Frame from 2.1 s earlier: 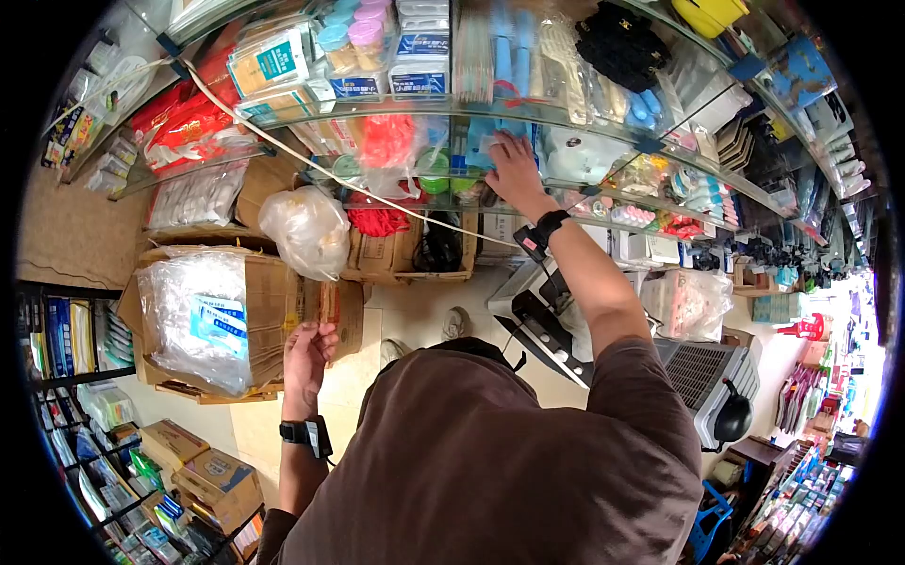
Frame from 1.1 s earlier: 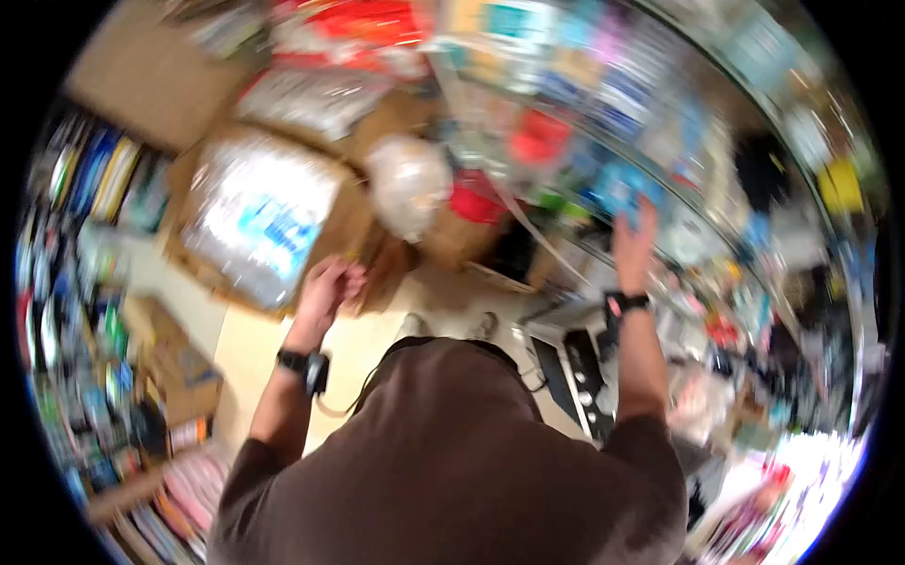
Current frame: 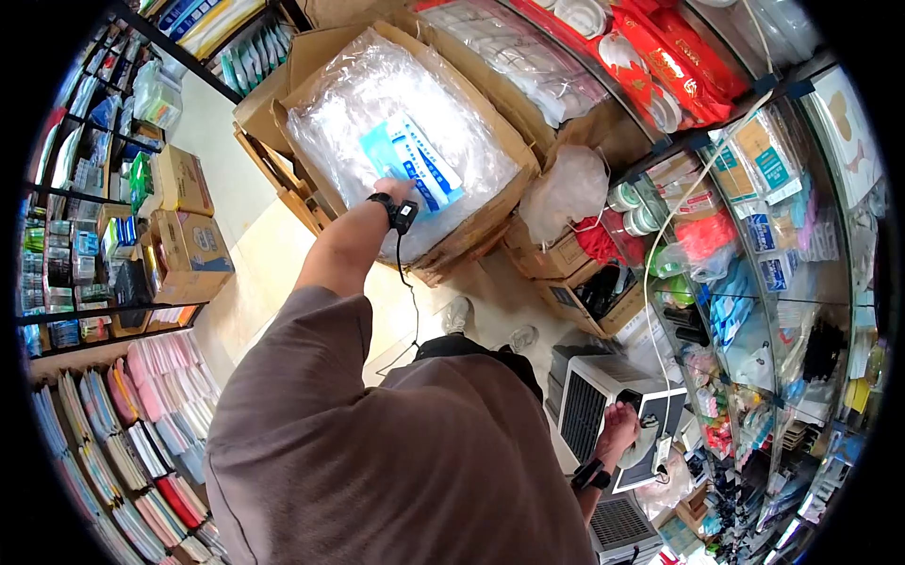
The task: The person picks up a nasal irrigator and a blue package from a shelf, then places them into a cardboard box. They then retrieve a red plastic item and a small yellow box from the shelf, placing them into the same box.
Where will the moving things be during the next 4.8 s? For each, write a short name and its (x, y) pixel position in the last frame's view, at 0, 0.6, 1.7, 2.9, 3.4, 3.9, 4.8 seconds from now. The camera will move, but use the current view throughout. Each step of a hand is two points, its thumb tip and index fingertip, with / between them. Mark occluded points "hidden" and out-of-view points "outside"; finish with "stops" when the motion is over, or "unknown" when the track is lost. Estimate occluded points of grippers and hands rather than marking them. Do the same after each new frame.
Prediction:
blue and white nasal irrigator package: (414, 165) (430, 183) (628, 331) (741, 332) (737, 317) (736, 314) (732, 310)
left hand: (416, 181)/(397, 189) (432, 183)/(446, 187) (636, 312)/(632, 317) (589, 288)/(589, 292) (569, 297)/(569, 300) (566, 299)/(570, 304) (517, 280)/(523, 284)
right hand: (632, 407)/(628, 403) (620, 365)/(618, 362) (609, 386)/(613, 375) (738, 331)/(730, 332) (738, 319)/(729, 324) (739, 325)/(727, 332) (736, 331)/(721, 336)

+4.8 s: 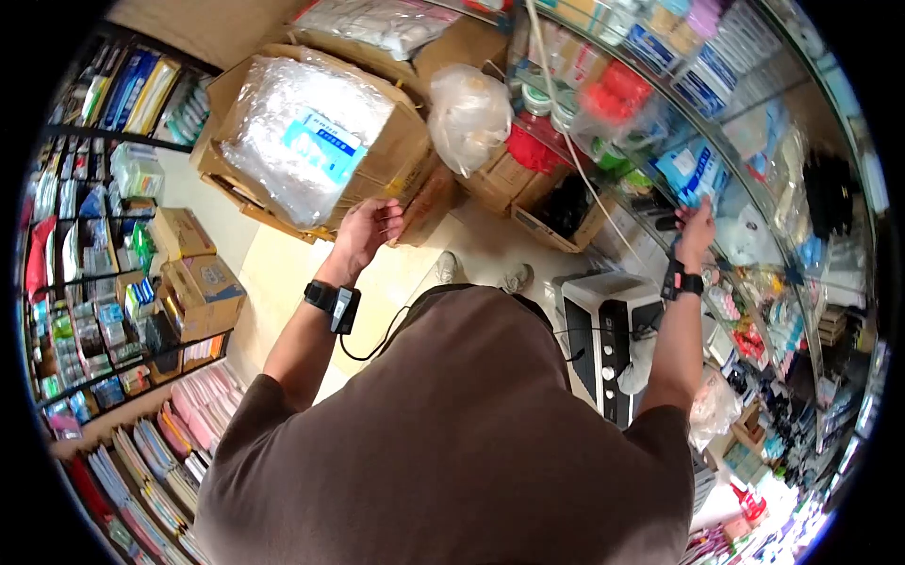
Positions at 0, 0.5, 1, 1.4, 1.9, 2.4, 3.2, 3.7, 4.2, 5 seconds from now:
blue and white nasal irrigator package: (324, 144) (324, 144) (324, 144) (329, 140) (308, 139) (275, 141) (447, 200) (510, 242) (542, 267) (559, 266)
blue and white nasal irrigator package: hidden hidden hidden hidden (297, 153) (297, 153) (297, 153) (297, 153) (314, 137) (376, 154)
left hand: (381, 201)/(392, 203) (314, 166)/(313, 158) (329, 144)/(319, 161) (345, 151)/(326, 166) (310, 157)/(304, 163) (286, 150)/(290, 143) (340, 163)/(349, 161) (310, 165)/(321, 136) (316, 149)/(327, 127) (387, 105)/(413, 115)
right hand: (707, 196)/(692, 207) (642, 247)/(635, 252) (593, 303)/(588, 305) (572, 330)/(565, 330) (560, 311)/(555, 316) (538, 274)/(536, 278) (461, 204)/(461, 198) (524, 257)/(522, 252) (539, 290)/(540, 280) (569, 286)/(571, 276)

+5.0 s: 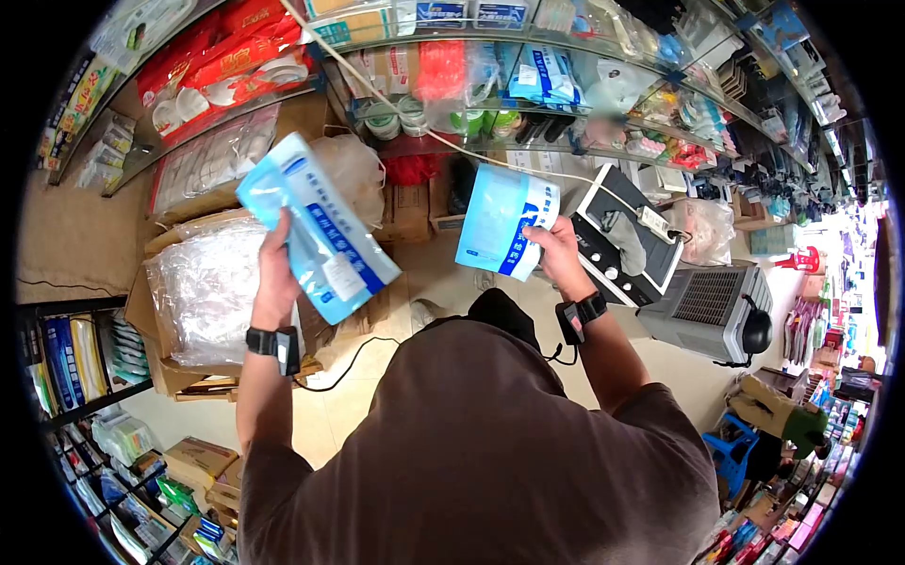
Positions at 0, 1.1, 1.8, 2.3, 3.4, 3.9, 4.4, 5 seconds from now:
blue and white nasal irrigator package: (506, 222) (603, 203) (604, 205) (573, 202) hidden hidden hidden hidden
blue and white nasal irrigator package: (318, 229) (591, 183) (596, 193) (569, 180) (613, 141) (634, 100) (603, 67) (580, 66)
left hand: (282, 211)/(307, 205) (547, 160)/(551, 176) (538, 166)/(549, 176) (515, 148)/(522, 154) (528, 105)/(539, 103) (557, 74)/(564, 71) (525, 103)/(528, 96) (402, 228)/(406, 220)
right hand: (526, 230)/(521, 222) (588, 219)/(573, 215) (566, 236)/(561, 222) (562, 225)/(557, 195) (613, 206)/(590, 192) (605, 149)/(600, 138) (585, 81)/(572, 79) (564, 81)/(563, 90)

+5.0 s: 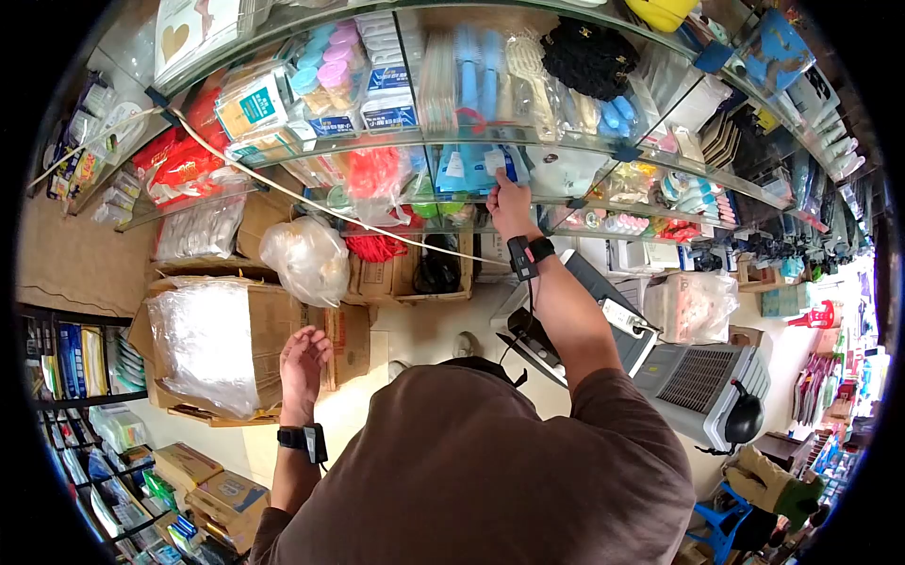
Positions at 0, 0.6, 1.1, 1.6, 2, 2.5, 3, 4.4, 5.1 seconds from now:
left hand: (305, 337)/(312, 328) (314, 365)/(319, 356) (325, 378)/(330, 370) (328, 384)/(332, 376) (328, 397)/(333, 389) (331, 395)/(336, 389) (334, 392)/(339, 386) (319, 409)/(323, 400) (295, 387)/(301, 381)
right hand: (499, 169)/(498, 180) (503, 175)/(506, 181) (505, 175)/(505, 181) (459, 197)/(463, 186) (460, 198)/(449, 157) (466, 185)/(465, 146) (466, 185)/(470, 148) (391, 209)/(406, 186) (335, 191)/(344, 188)

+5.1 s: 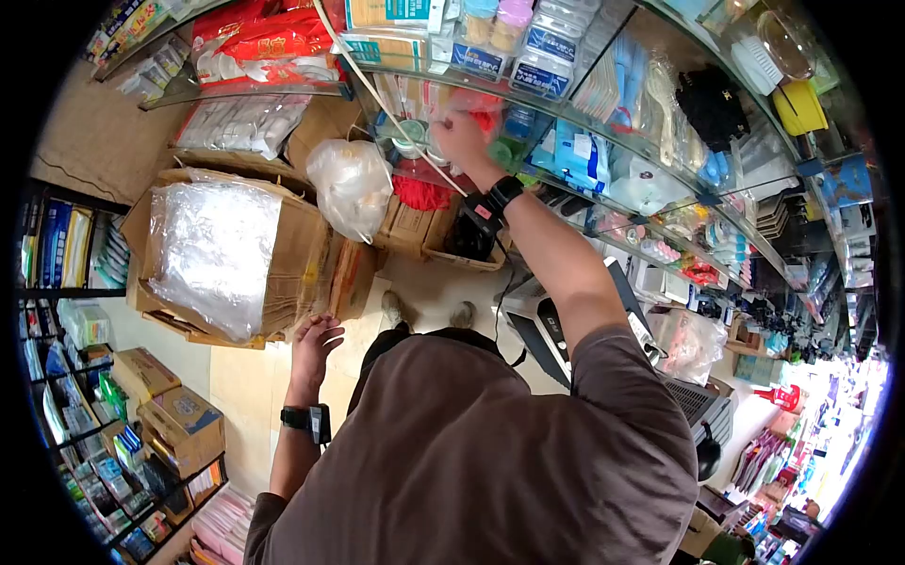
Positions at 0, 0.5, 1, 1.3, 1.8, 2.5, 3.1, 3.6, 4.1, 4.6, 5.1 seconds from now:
clear bag of red plastic items: (475, 114) (464, 117) (466, 121) (466, 120) (454, 115) (450, 119) (464, 120) stops
left hand: (323, 322)/(330, 316) (301, 275)/(310, 270) (291, 256)/(300, 254) (289, 257)/(297, 255) (279, 268)/(287, 265) (312, 211)/(331, 201) (425, 137)/(433, 132) (438, 134)/(430, 140) (417, 102)/(435, 107) (423, 103)/(422, 101) (463, 146)/(443, 115)
right hand: (433, 125)/(441, 125) (460, 140)/(466, 136) (466, 171)/(496, 171) (472, 156)/(488, 156) (455, 127)/(461, 130) (416, 165)/(425, 158) (468, 166)/(475, 155) (504, 149)/(518, 126) (483, 149)/(517, 126) (490, 139)/(508, 125) (498, 93)/(502, 92)

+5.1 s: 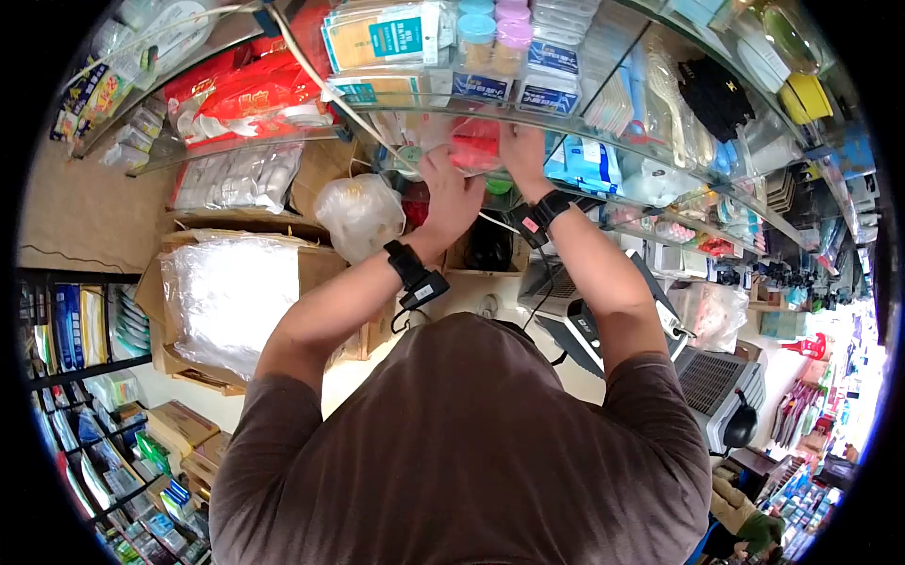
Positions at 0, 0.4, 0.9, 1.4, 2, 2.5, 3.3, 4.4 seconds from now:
left hand: (477, 177)/(452, 149) (464, 154)/(471, 131) (477, 132)/(486, 116) (472, 135)/(472, 130) (498, 116)/(490, 117) (492, 112)/(487, 113) (448, 133)/(454, 132) (458, 174)/(453, 168)
right hand: (502, 114)/(505, 111) (504, 138)/(508, 117) (500, 168)/(489, 129) (486, 143)/(489, 118) (499, 120)/(498, 117) (498, 121)/(500, 116) (493, 166)/(500, 147) (498, 163)/(505, 164)

